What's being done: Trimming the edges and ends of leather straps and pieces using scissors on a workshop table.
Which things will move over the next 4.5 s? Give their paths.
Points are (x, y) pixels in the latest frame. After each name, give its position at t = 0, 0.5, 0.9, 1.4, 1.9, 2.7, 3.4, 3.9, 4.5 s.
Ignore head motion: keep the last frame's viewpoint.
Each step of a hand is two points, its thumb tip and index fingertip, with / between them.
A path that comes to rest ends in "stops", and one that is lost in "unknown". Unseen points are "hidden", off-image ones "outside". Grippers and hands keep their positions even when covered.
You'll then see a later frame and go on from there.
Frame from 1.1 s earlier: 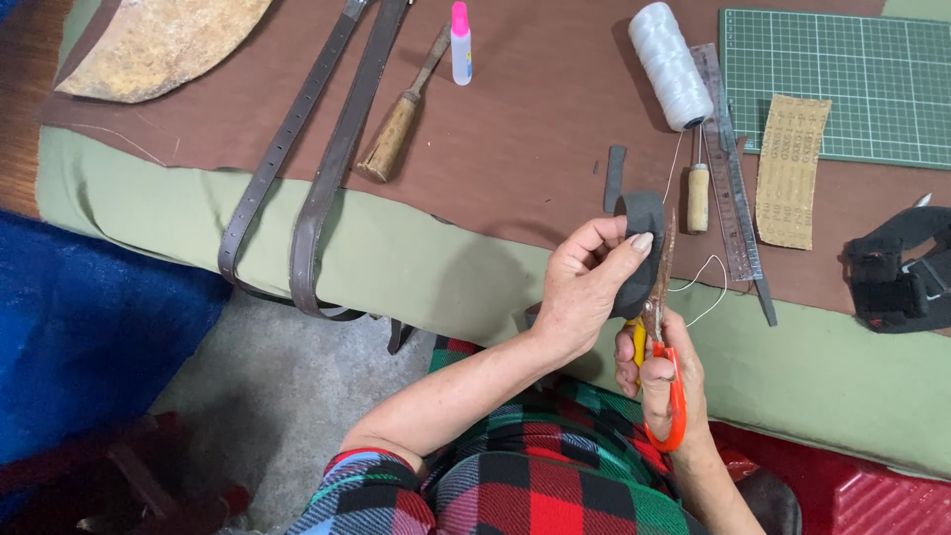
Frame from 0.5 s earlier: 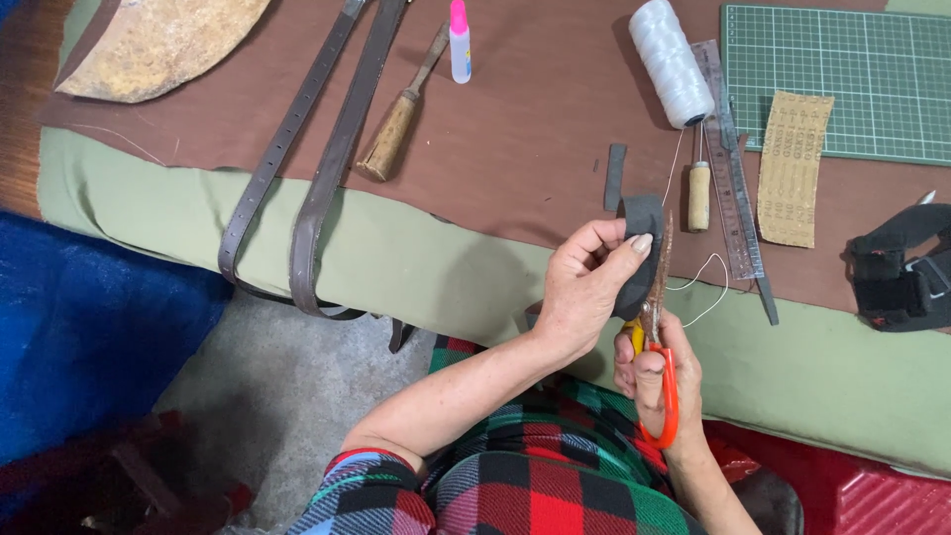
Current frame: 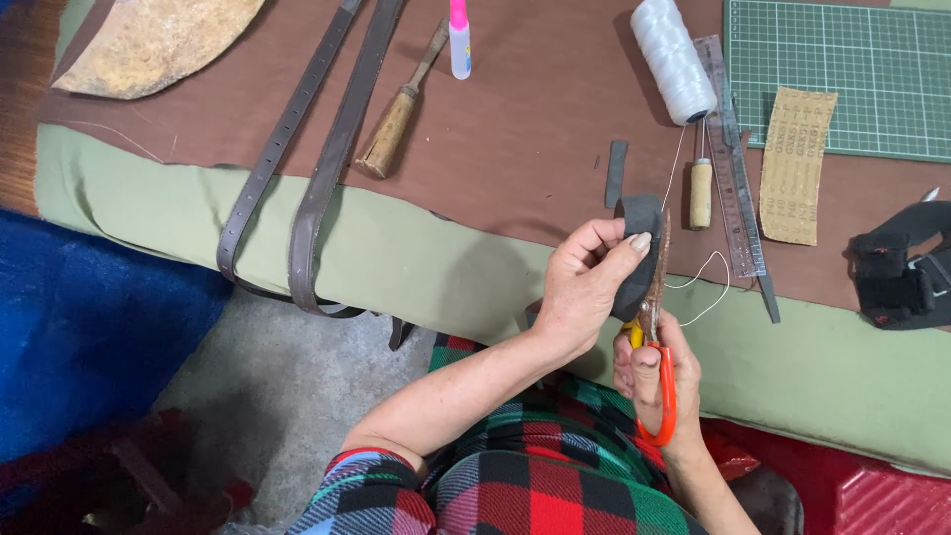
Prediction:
left hand: (641, 240)/(641, 237) (639, 243)/(638, 238) (640, 247)/(641, 240) (637, 239)/(637, 240) (637, 237)/(630, 242) (635, 239)/(625, 247) (636, 248)/(627, 254) (639, 255)/(628, 259) (637, 237)/(633, 248)
right hand: (641, 350)/(624, 308) (651, 353)/(623, 313) (651, 348)/(622, 320) (640, 349)/(622, 315) (648, 360)/(620, 324) (636, 353)/(617, 321) (636, 353)/(616, 328) (642, 351)/(620, 324) (641, 355)/(621, 321)

